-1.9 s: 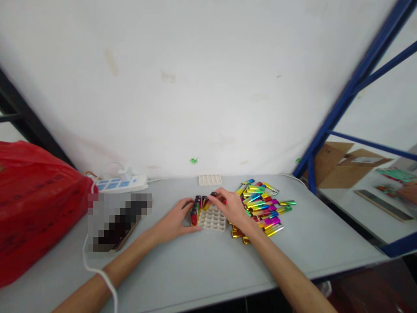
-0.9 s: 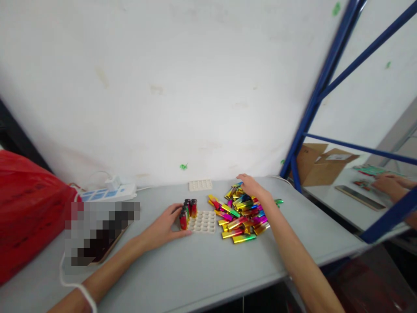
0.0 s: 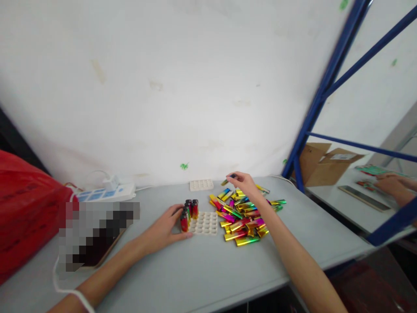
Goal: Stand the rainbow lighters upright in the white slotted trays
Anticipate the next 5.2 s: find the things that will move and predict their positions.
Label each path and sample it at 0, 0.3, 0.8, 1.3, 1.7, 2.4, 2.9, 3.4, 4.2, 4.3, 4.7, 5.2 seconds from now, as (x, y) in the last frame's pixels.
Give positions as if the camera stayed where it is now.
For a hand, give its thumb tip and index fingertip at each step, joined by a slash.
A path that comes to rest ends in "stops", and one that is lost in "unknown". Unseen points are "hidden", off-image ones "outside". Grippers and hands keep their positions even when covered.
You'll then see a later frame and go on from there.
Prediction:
blue and gold lighter: (229, 179) (227, 190) (224, 195) (204, 209) (195, 213) stops
silver and gold lighter: hidden hidden hidden hidden hidden hidden (223, 196) (223, 194) (224, 196) (223, 193) (221, 195) (205, 213)
right hand: (226, 177)/(228, 179) (222, 181)/(220, 187) (214, 189)/(220, 199) (197, 207)/(206, 214) (190, 216)/(198, 213) (218, 195)/(215, 196) (226, 198)/(222, 193) (224, 196)/(223, 195) (220, 185)/(218, 192) (217, 186)/(218, 195) (214, 193)/(222, 203) (198, 207)/(204, 214)

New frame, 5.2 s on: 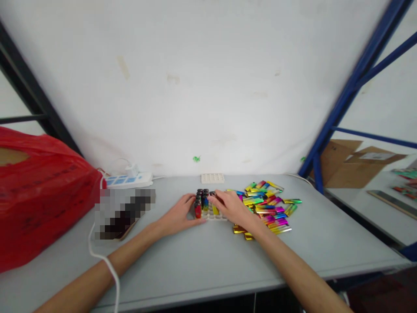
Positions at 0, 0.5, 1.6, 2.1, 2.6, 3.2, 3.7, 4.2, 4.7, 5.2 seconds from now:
silver and gold lighter: (214, 204) (205, 207) (205, 207) (205, 207) (205, 207) (205, 207) hidden hidden hidden hidden
light blue and gold lighter: hidden hidden (233, 182) (227, 188) (228, 195) (212, 209) (206, 210) stops
green and gold lighter: hidden hidden hidden hidden hidden hidden hidden hidden (244, 199) (239, 188)
right hand: (208, 198)/(214, 206) (209, 201)/(215, 204) (235, 175)/(234, 181) (222, 183)/(221, 189) (225, 181)/(226, 200) (208, 202)/(213, 207) (202, 212)/(207, 208) (235, 193)/(236, 190) (235, 206)/(237, 201) (236, 182)/(235, 181)

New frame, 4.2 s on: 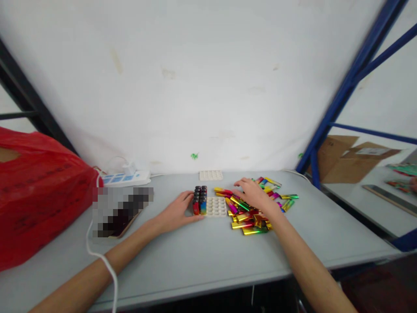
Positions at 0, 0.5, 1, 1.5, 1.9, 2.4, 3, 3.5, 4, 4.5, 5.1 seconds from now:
green and gold lighter: hidden (242, 195) (237, 184) (232, 182) (234, 183) (229, 186) (211, 196) stops
red and gold lighter: (223, 191) (223, 191) (223, 191) (223, 191) (223, 191) (223, 191) (223, 191) (224, 191) (227, 183) (230, 187) (232, 187)
right hand: (233, 190)/(234, 186) (233, 202)/(235, 197) (234, 178)/(234, 177) (229, 181)/(228, 175) (225, 179)/(230, 189) (221, 184)/(225, 193) (211, 197)/(213, 199) (226, 191)/(223, 188) (224, 184)/(225, 181) (228, 176)/(225, 183) (223, 183)/(229, 193)

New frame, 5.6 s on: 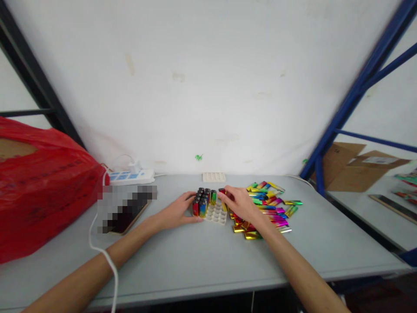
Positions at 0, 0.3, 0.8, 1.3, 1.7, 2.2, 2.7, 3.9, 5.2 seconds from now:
red and gold lighter: (223, 199) (213, 202) (213, 201) (213, 201) (213, 201) (213, 201) (213, 201) hidden hidden
silver and gold lighter: hidden hidden (228, 195) (229, 195) (230, 186) (233, 184) (228, 192) (213, 203) (212, 204)
right hand: (217, 192)/(225, 202) (212, 200)/(216, 204) (226, 196)/(227, 194) (227, 198)/(227, 195) (228, 185)/(227, 186) (227, 182)/(227, 189) (221, 190)/(229, 200) (209, 204)/(215, 203) (240, 186)/(240, 185)

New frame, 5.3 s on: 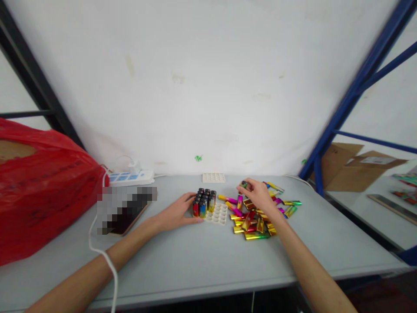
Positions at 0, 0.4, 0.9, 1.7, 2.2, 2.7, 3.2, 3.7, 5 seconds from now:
green and gold lighter: (245, 186) (239, 186) (237, 191) (212, 207) (210, 208) (210, 208) (210, 208) (210, 208) hidden
magenta and gold lighter: (227, 199) (227, 199) (227, 199) (227, 199) (227, 199) (225, 195) (236, 191) (234, 196) (209, 211)
right hand: (236, 185)/(242, 190) (233, 182)/(233, 191) (228, 187)/(235, 199) (208, 209)/(215, 209) (229, 192)/(228, 194) (230, 199)/(230, 198) (232, 182)/(231, 184) (226, 195)/(234, 203) (223, 196)/(224, 203)

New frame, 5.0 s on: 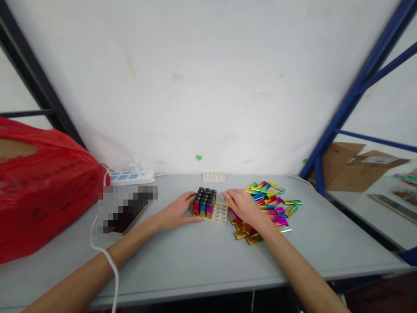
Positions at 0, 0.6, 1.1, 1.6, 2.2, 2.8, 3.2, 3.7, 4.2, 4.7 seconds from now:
magenta and gold lighter: hidden (241, 201) (237, 193) (236, 189) (232, 192) (221, 199) stops
magenta and gold lighter: (233, 210) (233, 210) (233, 210) (233, 210) (233, 210) (233, 210) (233, 210) (232, 203) (236, 193) (240, 189)
right hand: (223, 195)/(225, 202) (234, 199)/(238, 193) (233, 188)/(234, 189) (227, 186)/(231, 196) (225, 190)/(228, 198) (219, 199)/(222, 203) (231, 200)/(230, 198) (231, 204)/(228, 198) (231, 188)/(238, 194) (231, 185)/(238, 196)

